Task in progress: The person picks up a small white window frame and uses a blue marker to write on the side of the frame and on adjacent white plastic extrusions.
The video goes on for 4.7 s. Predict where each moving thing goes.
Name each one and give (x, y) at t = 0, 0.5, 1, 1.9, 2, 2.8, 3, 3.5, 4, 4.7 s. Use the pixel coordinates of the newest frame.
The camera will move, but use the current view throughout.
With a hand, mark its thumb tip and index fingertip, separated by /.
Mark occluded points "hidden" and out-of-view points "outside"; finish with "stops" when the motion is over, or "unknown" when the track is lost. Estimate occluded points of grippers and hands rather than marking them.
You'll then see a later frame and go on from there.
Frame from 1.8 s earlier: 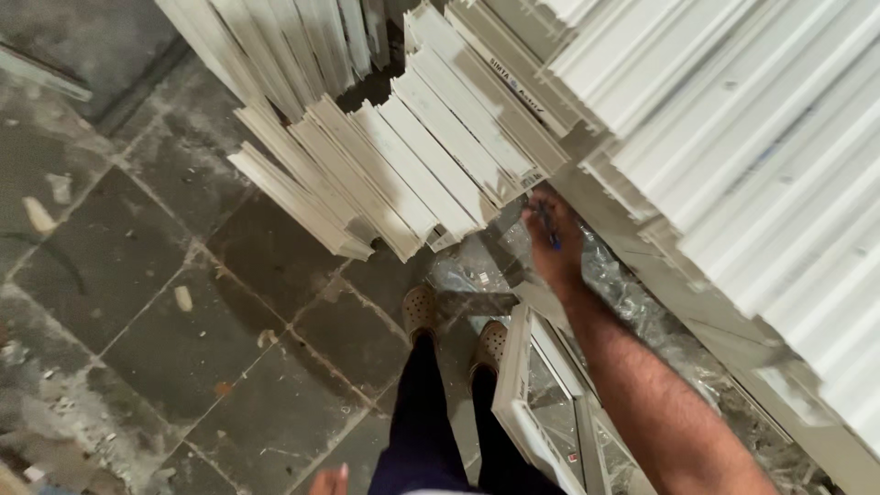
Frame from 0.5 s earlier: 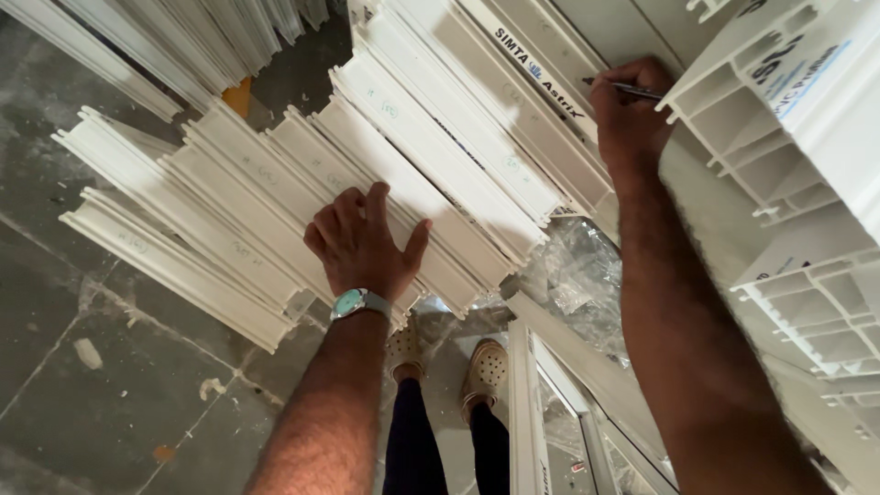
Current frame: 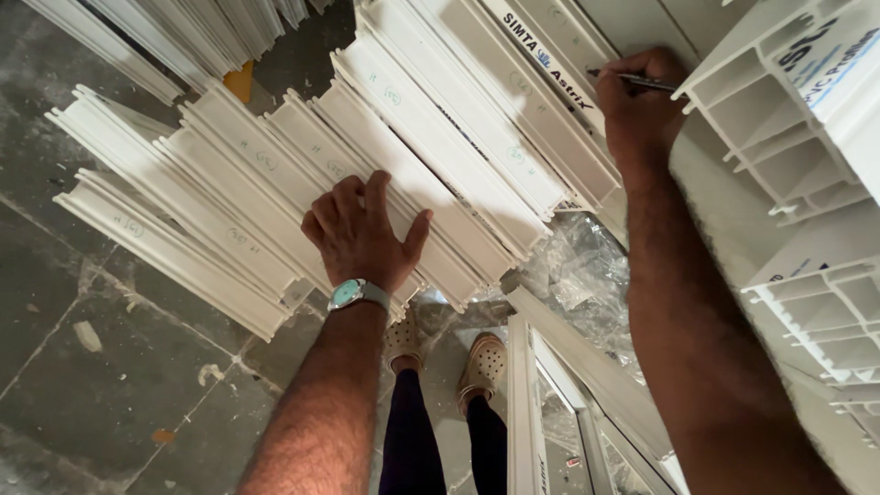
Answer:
blue marker pen: (637, 80) (647, 83) (641, 88) (666, 307) (711, 395) outside outside outside outside outside
small white window frame: (564, 417) (564, 417) (564, 417) (564, 417) (564, 417) (564, 417) (580, 478) outside stops
left hand: (426, 218)/(385, 179) (426, 221)/(387, 183) (421, 222)/(382, 185) (401, 221)/(360, 187) (401, 224)/(351, 186) (427, 432)/(404, 385) outside outside outside outside
right hand: (606, 73)/(616, 74) (610, 71)/(618, 74) (604, 75)/(612, 76) (623, 260)/(627, 254) (663, 345)/(661, 338) outside outside outside outside outside

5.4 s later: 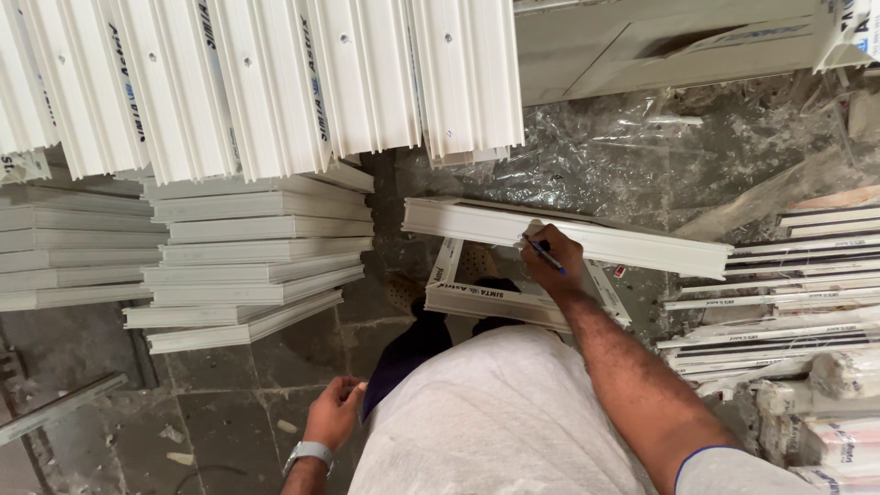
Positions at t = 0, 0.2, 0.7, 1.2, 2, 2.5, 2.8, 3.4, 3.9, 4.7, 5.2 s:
blue marker pen: (543, 253) (543, 252) (548, 251) (549, 252) (790, 209) (855, 213) (878, 215) outside outside (563, 354) (509, 351)
left hand: (361, 386)/(355, 384) (362, 388)/(356, 385) (365, 389)/(358, 388) (370, 391)/(363, 389) (372, 381)/(364, 377) (390, 380)/(381, 374) (395, 382)/(387, 379) (367, 377)/(359, 378) (359, 371)/(358, 381) (394, 373)/(387, 370) (385, 385)/(380, 382)
right hand: (525, 247)/(533, 243) (527, 247)/(535, 244) (531, 241)/(542, 240) (535, 241)/(544, 240) (814, 180)/(814, 167) outside outside outside outside (543, 326)/(513, 345) (472, 328)/(454, 332)

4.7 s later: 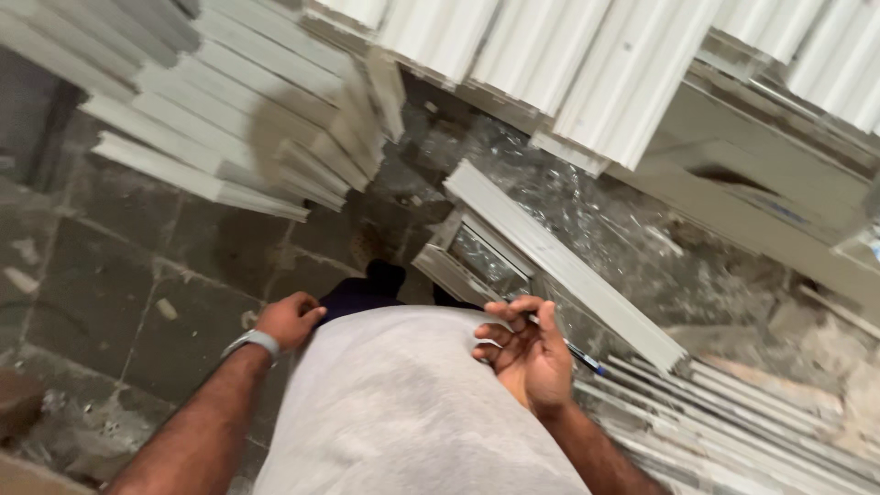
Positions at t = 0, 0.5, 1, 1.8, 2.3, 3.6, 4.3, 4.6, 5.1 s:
blue marker pen: (561, 341) (507, 319) (517, 299) (518, 320) (562, 321) (425, 168) (367, 23) stops
small white window frame: (467, 275) (467, 275) (464, 265) (479, 273) (491, 267) (415, 210) (361, 153) stops
left hand: (324, 311)/(315, 306) (306, 319)/(299, 316) (301, 335)/(293, 332) (310, 309)/(302, 305) (308, 313)/(301, 311) (317, 308)/(316, 311) (294, 324)/(291, 324) stops
right hand: (552, 310)/(517, 315) (485, 283)/(456, 283) (494, 289)/(498, 284) (508, 312)/(513, 303) (563, 318)/(554, 297) (403, 153)/(394, 150) (352, 16)/(354, 11) stops

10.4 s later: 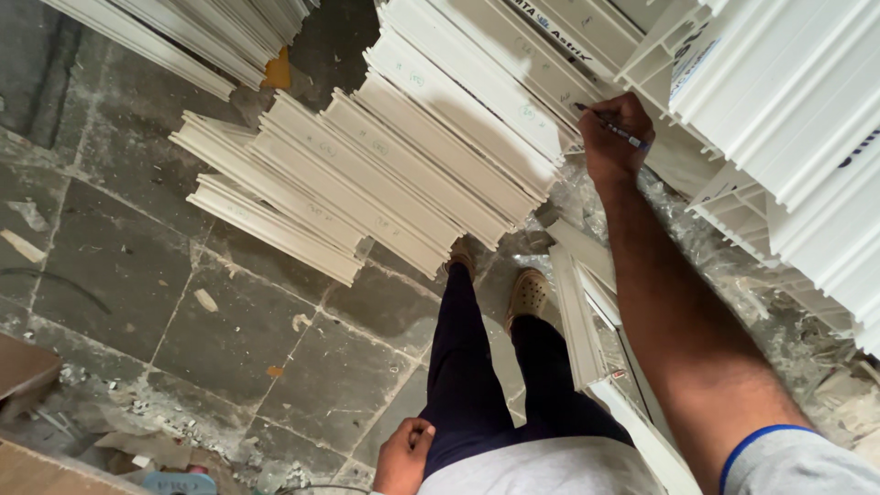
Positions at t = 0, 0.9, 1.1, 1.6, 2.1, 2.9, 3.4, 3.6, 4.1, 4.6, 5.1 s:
blue marker pen: (613, 127) (611, 121) (622, 120) (663, 255) (735, 435) (663, 460) (634, 456) (620, 451) (635, 441) (636, 408) (620, 394)
small white window frame: (602, 355) (602, 355) (602, 355) (602, 355) (602, 355) (599, 390) (600, 396) (582, 402) (595, 402) (624, 388) (656, 405)
left hand: (430, 431)/(426, 429) (427, 425)/(423, 423) (427, 422)/(423, 420) (408, 395)/(403, 391) (418, 421)/(406, 413) (441, 448)/(427, 436) (402, 477)/(390, 465) outside (382, 483)/(370, 473) (395, 477)/(381, 468) outside
right hand: (589, 111)/(598, 110) (587, 105)/(597, 105) (590, 101)/(601, 101) (637, 228)/(638, 226) (720, 409)/(704, 405) (654, 446)/(646, 437) (634, 444)/(625, 429) (618, 443)/(618, 435) (631, 429)/(626, 425) (630, 399)/(622, 390) (617, 389)/(623, 377)

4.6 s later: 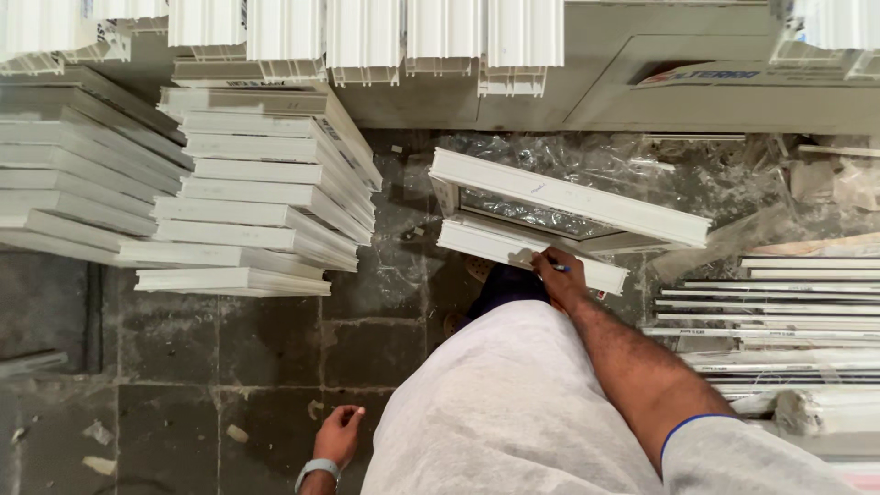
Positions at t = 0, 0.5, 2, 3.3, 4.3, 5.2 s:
blue marker pen: (555, 267) (533, 261) (528, 259) (534, 253) (544, 247) (478, 339)
small white window frame: (525, 252) (547, 245) stops
left hand: (362, 407)/(357, 408) (369, 426)/(364, 426) (373, 424)/(366, 423) (377, 417)/(371, 417) (371, 429)/(372, 416) (402, 396)/(407, 376)
right hand: (535, 257)/(537, 259) (522, 257)/(526, 246) (519, 257)/(525, 249) (527, 247)/(532, 241) (534, 241)/(541, 239) (472, 337)/(476, 340)

